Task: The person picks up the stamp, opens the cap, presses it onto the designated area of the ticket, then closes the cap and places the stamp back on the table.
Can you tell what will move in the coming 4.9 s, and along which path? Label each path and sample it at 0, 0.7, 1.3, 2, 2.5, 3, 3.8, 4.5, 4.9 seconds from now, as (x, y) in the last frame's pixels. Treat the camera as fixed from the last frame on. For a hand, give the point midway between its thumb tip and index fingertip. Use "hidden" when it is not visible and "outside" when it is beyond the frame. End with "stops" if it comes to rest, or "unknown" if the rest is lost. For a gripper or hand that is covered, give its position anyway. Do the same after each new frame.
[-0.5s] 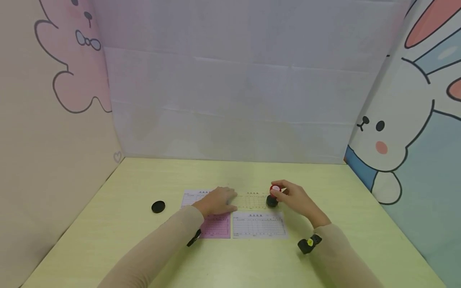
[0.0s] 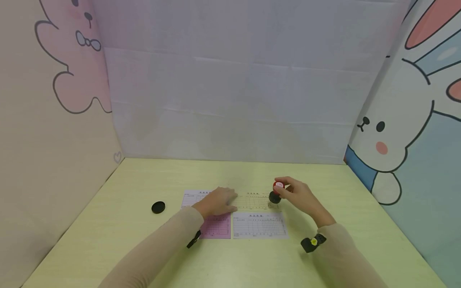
red-handled stamp with black base: (277, 192) (271, 193) (267, 195) (267, 197) (266, 199) (262, 200) (239, 210) (223, 218) (219, 220)
left hand: (236, 202) (229, 198) (209, 203) (188, 220) (183, 225) (178, 225) stops
right hand: (273, 185) (267, 186) (264, 188) (263, 190) (263, 191) (259, 195) (234, 204) (217, 211) (214, 214)

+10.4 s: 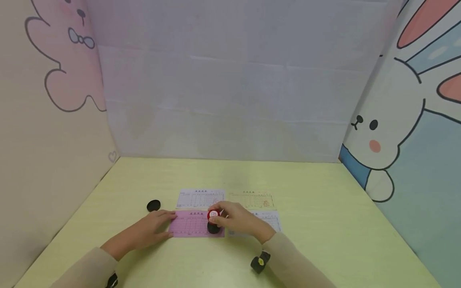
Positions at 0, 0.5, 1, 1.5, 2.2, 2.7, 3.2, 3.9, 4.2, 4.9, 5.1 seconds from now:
red-handled stamp with black base: (213, 222) (214, 221) (220, 215) (230, 212) (241, 211) (251, 211) (259, 211) (270, 215) (273, 217) (274, 220) (274, 221)
left hand: (174, 226) (174, 226) (175, 225) (176, 221) (205, 216) (223, 218) (231, 222) stops
right hand: (208, 216) (208, 215) (215, 208) (225, 205) (238, 206) (248, 206) (255, 206) (267, 209) (270, 210) (270, 214) (271, 215)

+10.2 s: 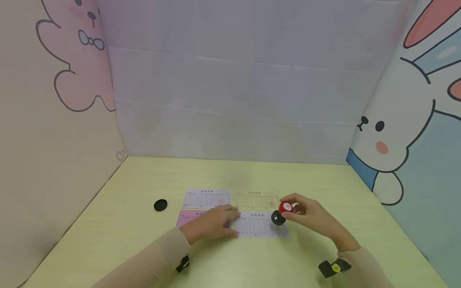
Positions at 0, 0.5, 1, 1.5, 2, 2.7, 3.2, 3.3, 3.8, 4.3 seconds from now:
round black stamp cap: (161, 205) (161, 205) (161, 205) (161, 205) (161, 205) (160, 211) (161, 210) (162, 209) (173, 204) (184, 203)
left hand: (238, 224) (225, 214) (196, 201) (178, 200) (168, 207) (161, 212) (163, 209) (164, 209) (175, 204) (185, 203)

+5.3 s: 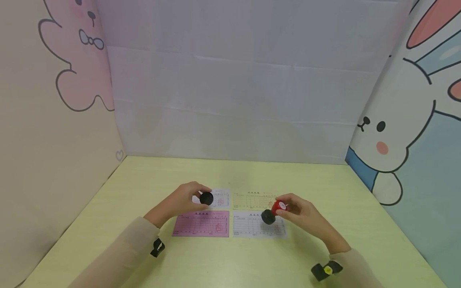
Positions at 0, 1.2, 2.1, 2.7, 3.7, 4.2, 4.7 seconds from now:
red-handled stamp with black base: (274, 212) (259, 207) (252, 208) (252, 207) (253, 207) (254, 205) (256, 203)
round black stamp cap: (206, 198) (226, 202) (235, 207) (239, 205) (240, 207) (241, 205) (243, 205)
left hand: (208, 200) (228, 204) (238, 208) (241, 207) stops
right hand: (275, 208) (265, 207) (259, 211) (259, 210) (259, 208) (260, 205) (262, 202)

